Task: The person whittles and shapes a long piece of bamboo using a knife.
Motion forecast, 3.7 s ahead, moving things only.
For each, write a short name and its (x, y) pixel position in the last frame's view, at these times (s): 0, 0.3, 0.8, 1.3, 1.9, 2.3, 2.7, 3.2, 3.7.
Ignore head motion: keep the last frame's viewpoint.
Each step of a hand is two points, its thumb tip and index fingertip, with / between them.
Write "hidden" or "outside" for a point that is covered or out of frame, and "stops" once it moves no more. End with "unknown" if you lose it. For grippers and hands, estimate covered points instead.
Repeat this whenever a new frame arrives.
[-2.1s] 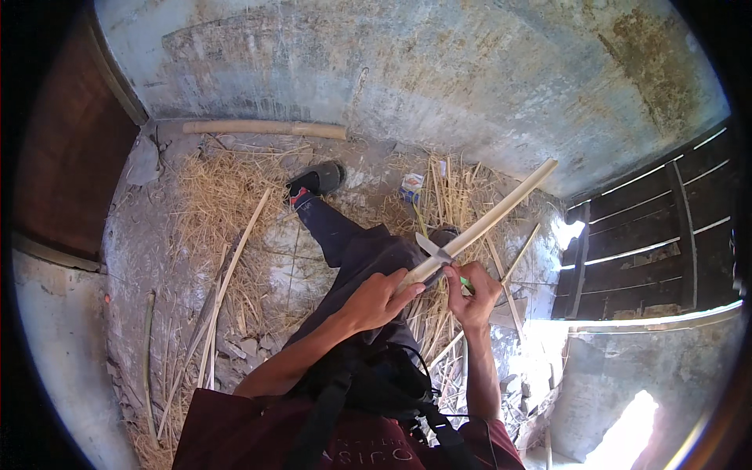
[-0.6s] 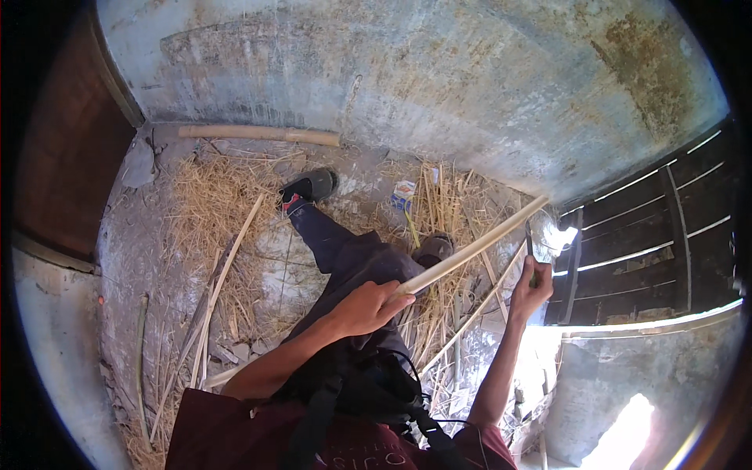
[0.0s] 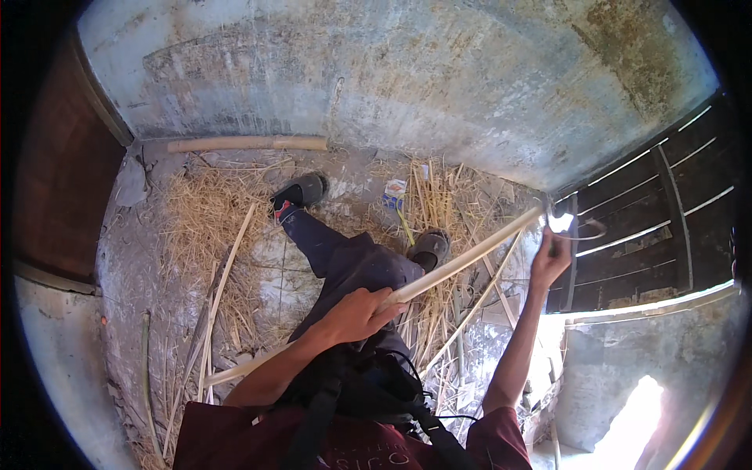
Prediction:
green-handled knife: (550, 230) (521, 282) (516, 255) (437, 271) (437, 265) (485, 230) (484, 227) (539, 211) (523, 257)
left hand: (403, 310)/(385, 308) (403, 301)/(388, 306) (405, 301)/(390, 305) (402, 298)/(388, 303) (390, 310)/(385, 289) (389, 309)/(386, 285) (389, 308)/(387, 286) (387, 316)/(385, 300) (392, 312)/(389, 298)
right hand: (548, 230)/(547, 237) (513, 283)/(519, 284) (513, 263)/(517, 258) (433, 278)/(442, 276) (434, 270)/(442, 271) (484, 237)/(490, 243) (486, 235)/(493, 243) (538, 215)/(537, 226) (520, 251)/(505, 239)

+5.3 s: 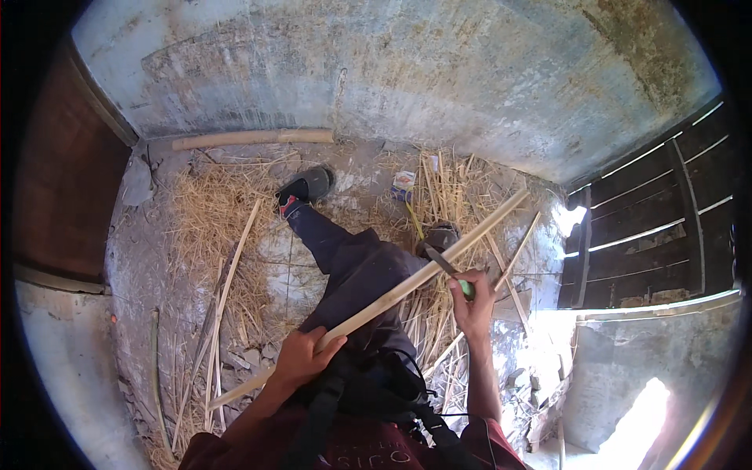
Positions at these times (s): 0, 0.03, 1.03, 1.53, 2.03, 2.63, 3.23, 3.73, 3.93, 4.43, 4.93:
long split bamboo strip: (381, 304) (380, 305) (383, 299) (380, 303) (378, 303) (379, 302) (379, 302) (378, 300) (377, 299) (378, 299) (374, 287)
green-handled knife: (450, 270) (449, 270) (556, 244) (449, 279) (440, 280) (550, 230) (452, 272) (446, 273) (447, 270) (494, 228) (568, 229)
left hand: (345, 339)/(324, 343) (344, 339)/(323, 343) (344, 333)/(325, 338) (344, 334)/(324, 339) (344, 333)/(323, 339) (345, 333)/(328, 335) (341, 331)/(332, 332) (343, 332)/(328, 337) (344, 330)/(329, 336) (350, 332)/(337, 335) (339, 323)/(332, 328)
right hand: (454, 279)/(466, 275) (448, 281)/(461, 278) (555, 243)/(552, 248) (449, 289)/(458, 289) (438, 288)/(448, 290) (549, 228)/(544, 238) (452, 281)/(458, 280) (446, 278)/(451, 279) (447, 278)/(452, 279) (497, 235)/(501, 243) (565, 227)/(562, 230)

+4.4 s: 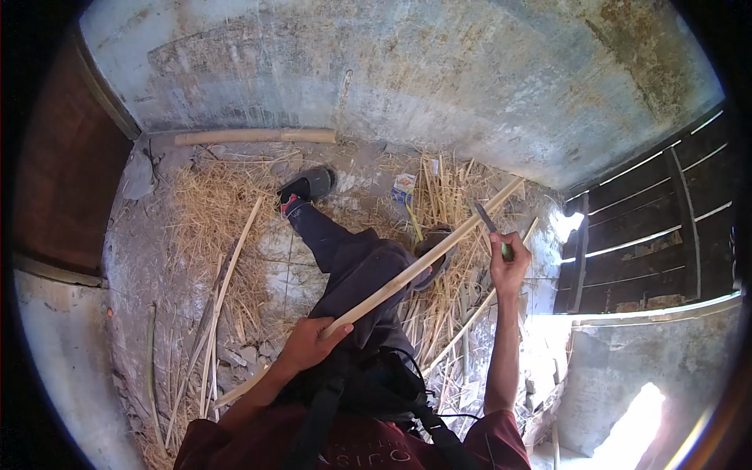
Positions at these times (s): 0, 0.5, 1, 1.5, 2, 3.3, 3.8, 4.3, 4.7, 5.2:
green-handled knife: (493, 230) (566, 233) (465, 255) (443, 274) (444, 267) (454, 266) (454, 261) (456, 254) (477, 244) (528, 224)
right hand: (496, 237)/(500, 244) (562, 231)/(559, 234) (466, 262)/(471, 261) (442, 282)/(450, 281) (445, 274)/(451, 276) (454, 274)/(462, 276) (456, 268)/(463, 272) (459, 262)/(466, 266) (478, 247)/(484, 254) (529, 227)/(529, 234)

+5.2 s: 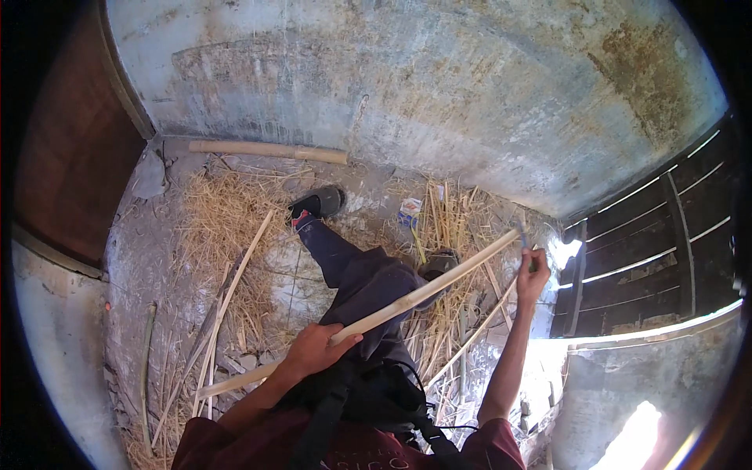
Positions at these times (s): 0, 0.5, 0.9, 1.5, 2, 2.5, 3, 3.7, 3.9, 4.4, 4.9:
green-handled knife: (528, 248) (527, 300) (494, 270) (448, 287) (538, 265) (494, 288) (457, 289) (544, 258) (561, 273) (463, 283) (455, 288)
right hand: (528, 250)/(528, 257) (522, 292)/(521, 295) (494, 277)/(497, 279) (448, 293)/(455, 293) (533, 260)/(532, 265) (493, 292)/(497, 296) (459, 295)/(465, 298) (543, 261)/(541, 268) (557, 272)/(554, 279) (467, 290)/(472, 293) (456, 294)/(463, 298)

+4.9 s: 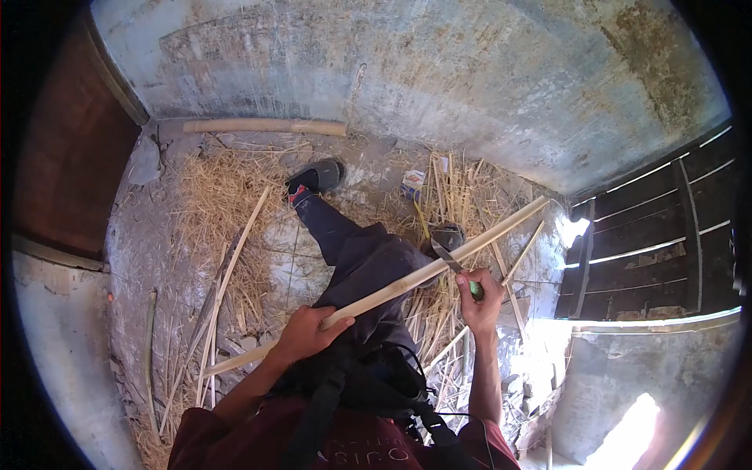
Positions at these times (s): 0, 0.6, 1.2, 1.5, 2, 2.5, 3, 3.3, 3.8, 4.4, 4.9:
green-handled knife: (458, 269) (479, 257) (508, 238) (564, 255) (487, 264) (459, 269) (498, 244) (576, 255) (478, 270) (457, 272) (517, 256)
right hand: (459, 276)/(467, 280) (480, 262)/(485, 269) (510, 244)/(512, 249) (560, 253)/(560, 260) (487, 268)/(491, 270) (459, 277)/(466, 279) (501, 257)/(502, 262) (574, 244)/(571, 251) (478, 274)/(482, 277) (458, 278)/(466, 281) (517, 256)/(516, 263)

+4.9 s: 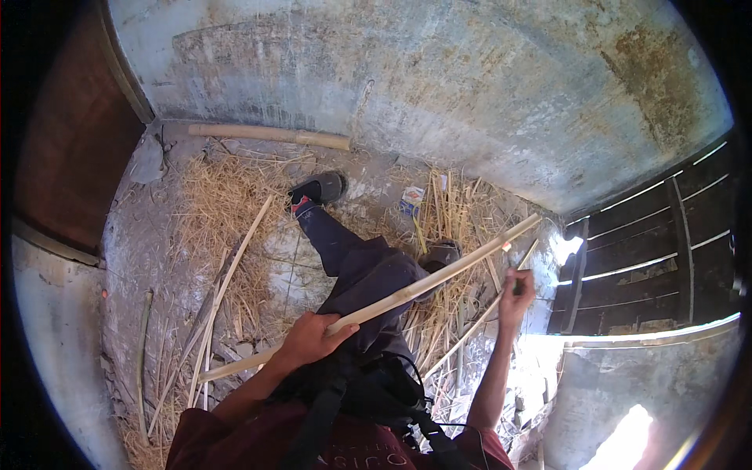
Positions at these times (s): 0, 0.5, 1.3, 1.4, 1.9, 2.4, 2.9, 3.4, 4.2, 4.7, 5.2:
green-handled knife: (513, 271) (528, 285) (455, 287) (455, 287) (484, 276) (550, 282) (464, 279) (454, 287) (550, 281) (466, 286) (449, 290)
right hand: (513, 271)/(512, 278) (523, 279)/(522, 286) (455, 293)/(462, 296) (455, 293)/(462, 296) (481, 281)/(484, 284) (543, 280)/(541, 287) (465, 286)/(469, 289) (454, 293)/(461, 297) (547, 273)/(544, 279) (470, 289)/(474, 292) (451, 296)/(457, 299)

